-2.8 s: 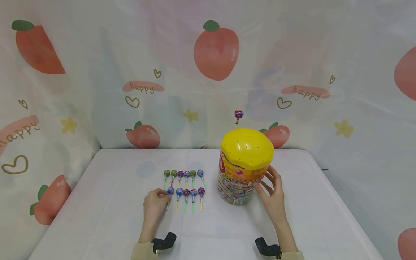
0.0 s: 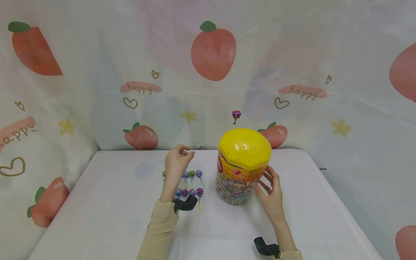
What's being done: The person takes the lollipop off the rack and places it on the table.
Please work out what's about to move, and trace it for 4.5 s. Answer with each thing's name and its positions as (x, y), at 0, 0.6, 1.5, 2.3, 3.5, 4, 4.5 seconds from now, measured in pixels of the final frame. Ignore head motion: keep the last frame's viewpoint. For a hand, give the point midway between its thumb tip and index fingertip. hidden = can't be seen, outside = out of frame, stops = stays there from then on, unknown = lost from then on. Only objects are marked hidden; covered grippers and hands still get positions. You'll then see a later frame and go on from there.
purple-wrapped lollipop: (236, 116) (236, 116) (236, 115) (236, 114) (214, 125) (202, 145) (192, 164)
left hand: (200, 150) (217, 134) (240, 120) (242, 119) (222, 130) (210, 149) (201, 169)

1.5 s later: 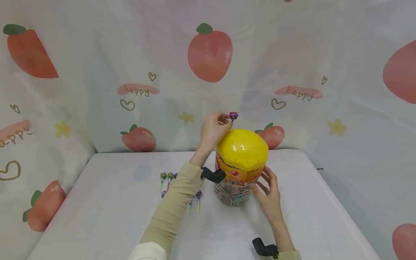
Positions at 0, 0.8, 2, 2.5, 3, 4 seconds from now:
purple-wrapped lollipop: (233, 116) (233, 115) (212, 126) (199, 146) (190, 166) (163, 184)
left hand: (237, 121) (239, 120) (219, 131) (208, 150) (199, 170) (171, 188)

